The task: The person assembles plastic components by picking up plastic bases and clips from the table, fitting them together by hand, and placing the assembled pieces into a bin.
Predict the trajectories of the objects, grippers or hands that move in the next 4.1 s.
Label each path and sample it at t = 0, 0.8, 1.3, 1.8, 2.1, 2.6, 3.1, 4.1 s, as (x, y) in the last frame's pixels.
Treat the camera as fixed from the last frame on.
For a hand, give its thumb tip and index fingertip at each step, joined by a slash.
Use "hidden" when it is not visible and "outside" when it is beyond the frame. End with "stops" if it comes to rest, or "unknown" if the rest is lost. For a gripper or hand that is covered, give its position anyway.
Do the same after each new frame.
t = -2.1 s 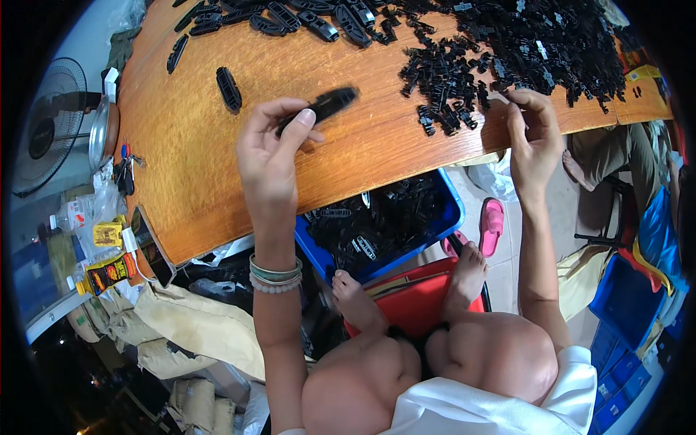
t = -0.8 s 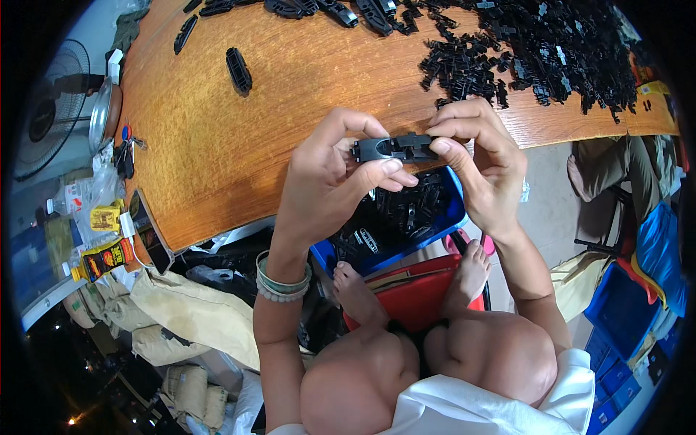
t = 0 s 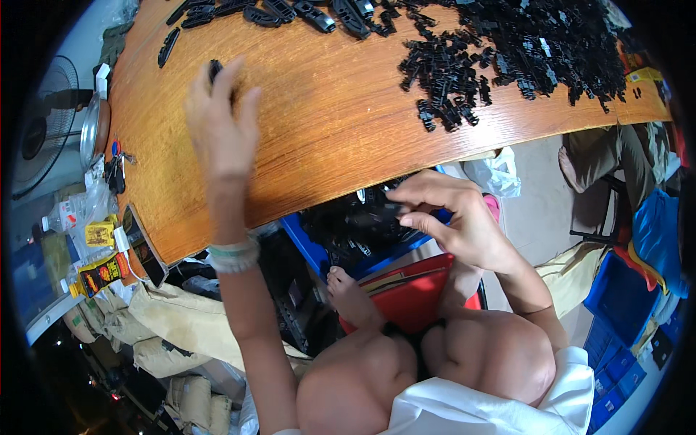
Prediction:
black oblong plastic base: (221, 79) (372, 133) (376, 159) (386, 166) (404, 222) hidden hidden hidden
small black plastic clip: hidden (462, 104) (395, 152) (405, 153) hidden hidden hidden hidden
black oblong plastic base: (314, 16) (314, 16) (314, 16) (314, 16) (314, 16) (316, 24) (318, 97) (375, 151)
left hand: (245, 84)/(232, 69) (367, 149)/(356, 120) (385, 170)/(379, 140) (386, 174)/(383, 149) (371, 148)/(375, 120) (331, 37)/(319, 25) (322, 106)/(303, 100) (398, 160)/(377, 121)
right hand: (405, 221)/(396, 203) (453, 123)/(474, 105) (426, 160)/(418, 146) (417, 173)/(408, 150) (429, 217)/(417, 199) outside (413, 19)/(408, 10) (405, 135)/(398, 130)

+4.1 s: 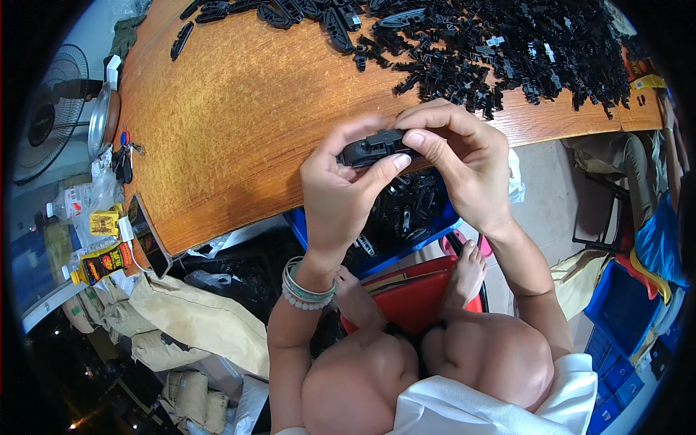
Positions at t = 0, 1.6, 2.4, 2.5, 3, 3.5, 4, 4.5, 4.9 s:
black oblong plastic base: (337, 32) (336, 25) (376, 127) (386, 131) hidden hidden hidden hidden hidden
black oblong plastic base: (401, 18) (401, 18) (401, 18) (401, 18) (399, 19) (376, 30) (379, 112) (381, 114) (404, 110)
small black plastic clip: hidden hidden hidden hidden hidden (414, 46) (388, 93) (392, 105) (420, 105)
left hand: (400, 158)/(381, 121) (347, 34)/(318, 37) (387, 133)/(378, 109) (382, 136)/(375, 113) (387, 26)/(385, 14) (367, 48)/(359, 43) (405, 135)/(375, 82) (386, 119)/(383, 102) (397, 111)/(402, 97)
right hand: (407, 134)/(401, 129) (420, 89)/(416, 71) (416, 123)/(411, 103) (417, 134)/(407, 112) (408, 196)/(405, 181) (423, 57)/(423, 44) (406, 85)/(398, 85) (413, 97)/(414, 96) (426, 117)/(424, 99)

